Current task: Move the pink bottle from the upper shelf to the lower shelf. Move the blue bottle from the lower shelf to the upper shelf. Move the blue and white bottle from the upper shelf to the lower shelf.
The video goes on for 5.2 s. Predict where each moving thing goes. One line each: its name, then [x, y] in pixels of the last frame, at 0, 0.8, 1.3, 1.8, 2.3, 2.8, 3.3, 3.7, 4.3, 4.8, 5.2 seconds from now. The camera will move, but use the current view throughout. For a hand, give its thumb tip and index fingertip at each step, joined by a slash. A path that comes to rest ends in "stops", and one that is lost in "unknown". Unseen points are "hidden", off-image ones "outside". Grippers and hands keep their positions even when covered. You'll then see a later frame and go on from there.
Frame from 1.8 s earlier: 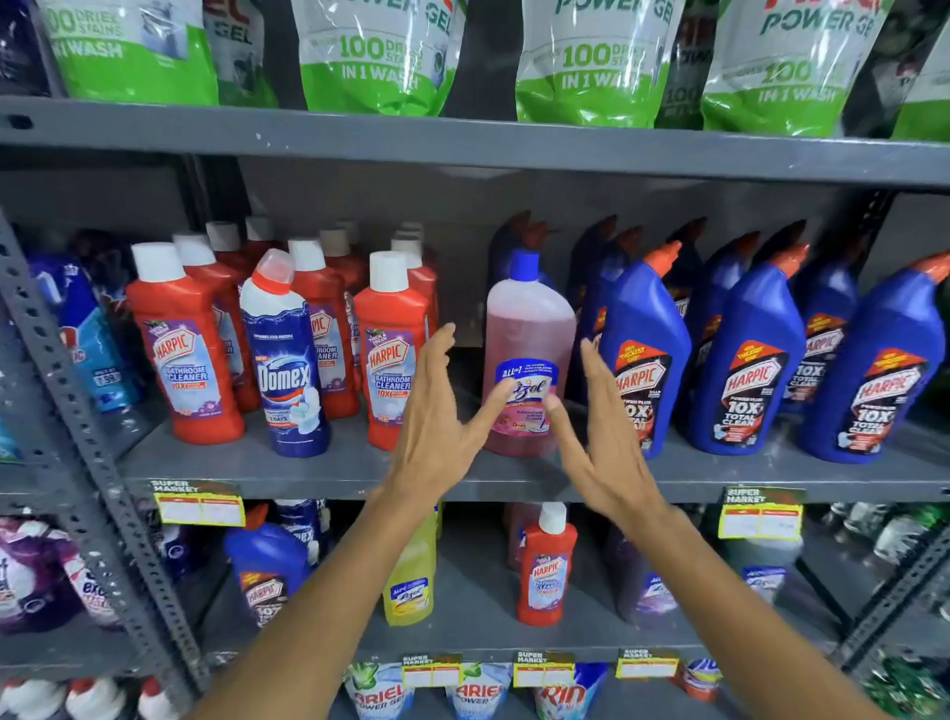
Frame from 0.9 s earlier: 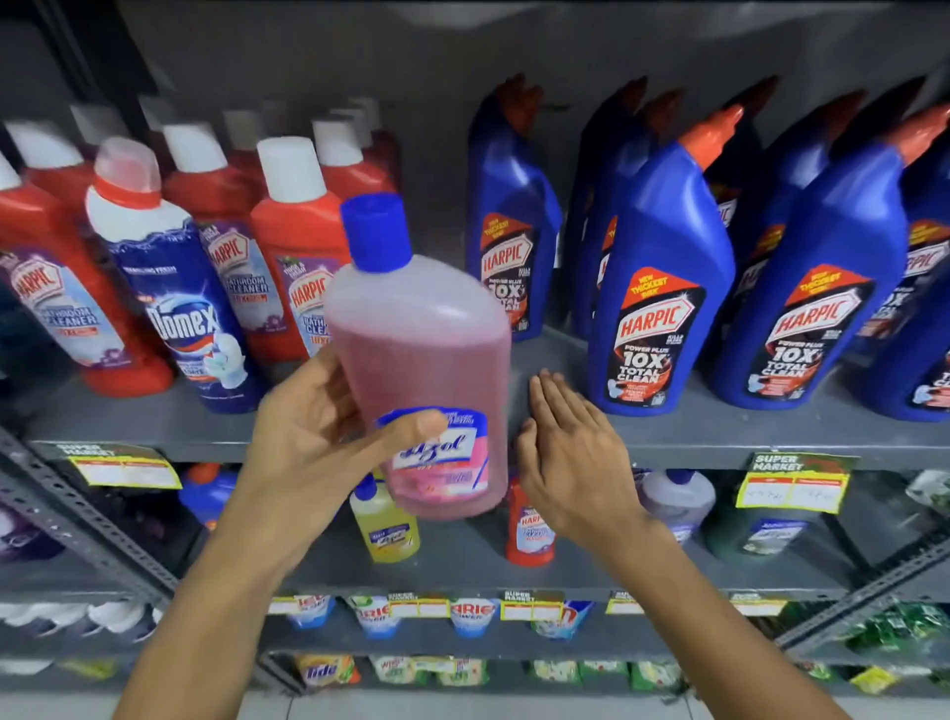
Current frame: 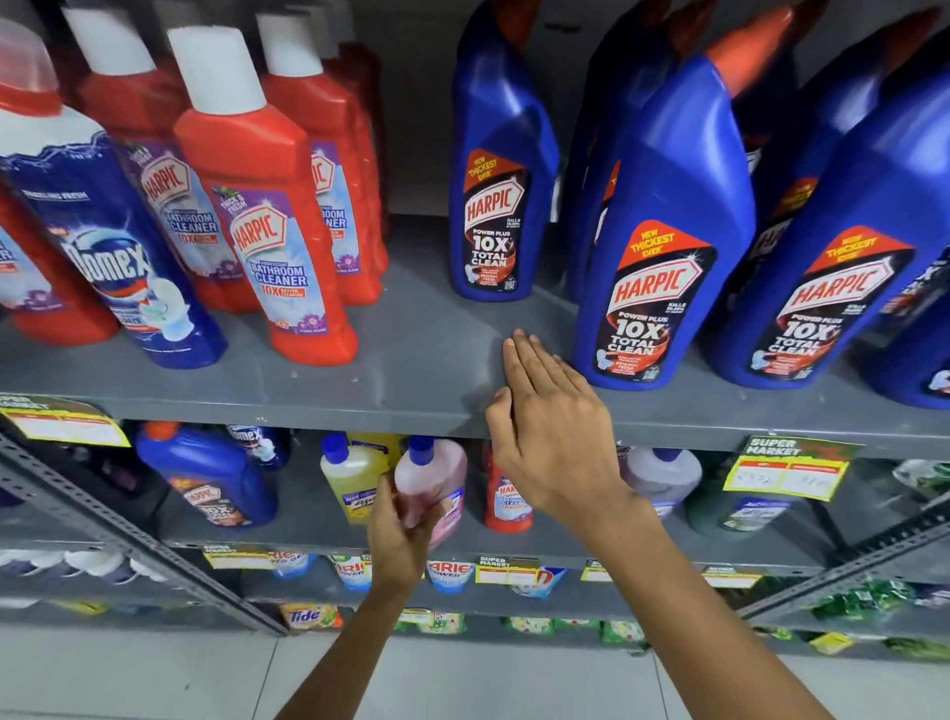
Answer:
blue Harpic bottle with orange cap: [205, 475] [205, 475] [205, 475] [205, 475] [200, 475] [187, 519] [331, 256] [435, 244] [479, 231] [478, 241] [478, 241]
left hand: [444, 503]/[415, 475] [444, 498]/[416, 460] [348, 565]/[339, 554] [205, 527]/[175, 486] [208, 524]/[203, 493] [214, 578]/[207, 528] [368, 364]/[322, 272] [443, 316]/[415, 241] [484, 300]/[459, 231] [209, 339]/[197, 345] [146, 285]/[111, 223]
right hand: [503, 392]/[516, 345] [506, 391]/[518, 343] [367, 507]/[362, 441] [273, 531]/[294, 490] [280, 528]/[296, 490] [304, 547]/[298, 507] [519, 399]/[522, 345] [515, 401]/[528, 361] [515, 400]/[531, 360] [329, 422]/[346, 342] [188, 387]/[220, 337]

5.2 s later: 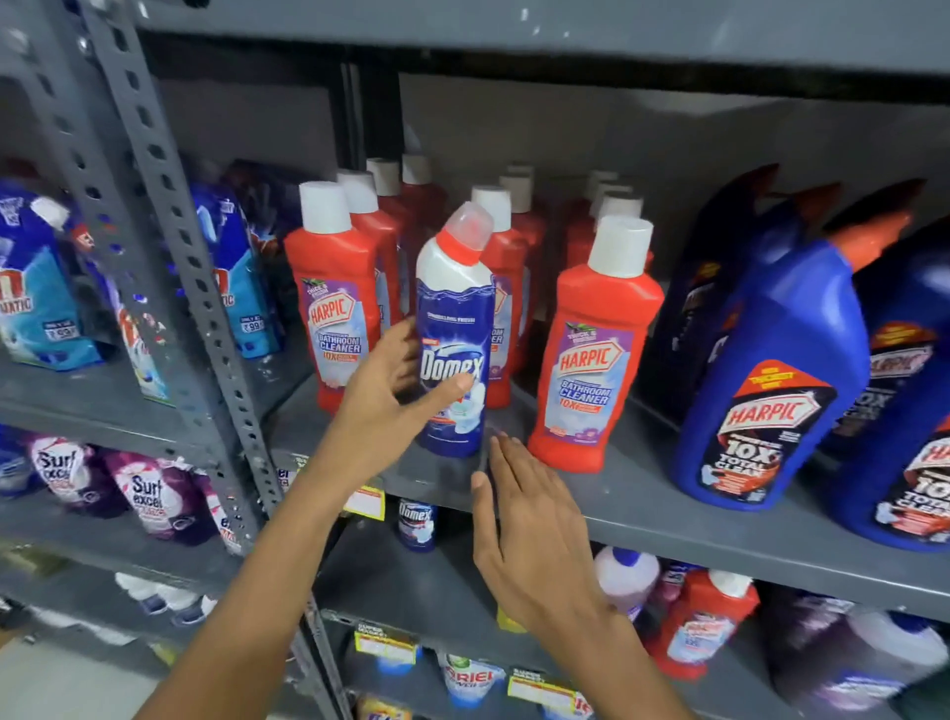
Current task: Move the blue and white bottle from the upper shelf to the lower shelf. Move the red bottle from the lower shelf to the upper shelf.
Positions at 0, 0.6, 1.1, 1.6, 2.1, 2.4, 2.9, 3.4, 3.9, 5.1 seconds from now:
blue and white Domex bottle: [453, 338] [339, 522] [390, 563] [397, 550] stops
red Harpic bottle with white cap: [702, 624] [702, 624] [702, 624] [702, 624] [702, 624] [702, 624] [702, 624] [694, 628] [689, 652] [451, 341]
left hand: [464, 387]/[439, 333] [358, 596]/[346, 515] [398, 601]/[388, 555] [391, 582]/[385, 537] [397, 626]/[369, 575] [494, 692]/[478, 679] [711, 686]/[660, 619] [699, 655]/[674, 603] [688, 693]/[672, 637] [449, 393]/[436, 317]
right hand: [482, 480]/[492, 434] [487, 490]/[493, 445] [486, 487]/[496, 446] [484, 486]/[495, 443] [490, 499]/[494, 450] [587, 612]/[575, 551] [750, 703]/[764, 652] [728, 695]/[724, 662] [726, 713]/[715, 660] [499, 495]/[506, 460]

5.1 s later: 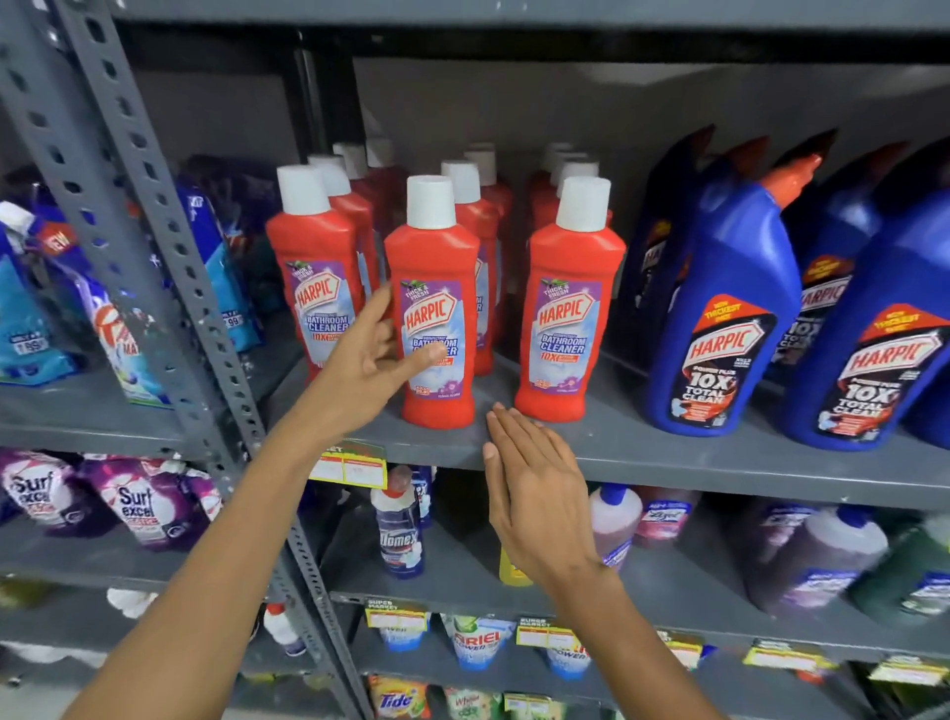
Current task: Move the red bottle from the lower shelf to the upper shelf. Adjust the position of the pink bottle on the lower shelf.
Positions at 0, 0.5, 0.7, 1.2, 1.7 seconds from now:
red Harpic bottle with white cap: [433, 312] [436, 303] [435, 303] [400, 297] [400, 297]
left hand: [441, 354]/[419, 287] [441, 349]/[421, 287] [437, 370]/[411, 306] [603, 603]/[579, 566] [609, 567]/[602, 522]
right hand: [495, 447]/[498, 416] [494, 445]/[496, 416] [494, 446]/[492, 412] [673, 576]/[667, 534] [712, 615]/[712, 584]

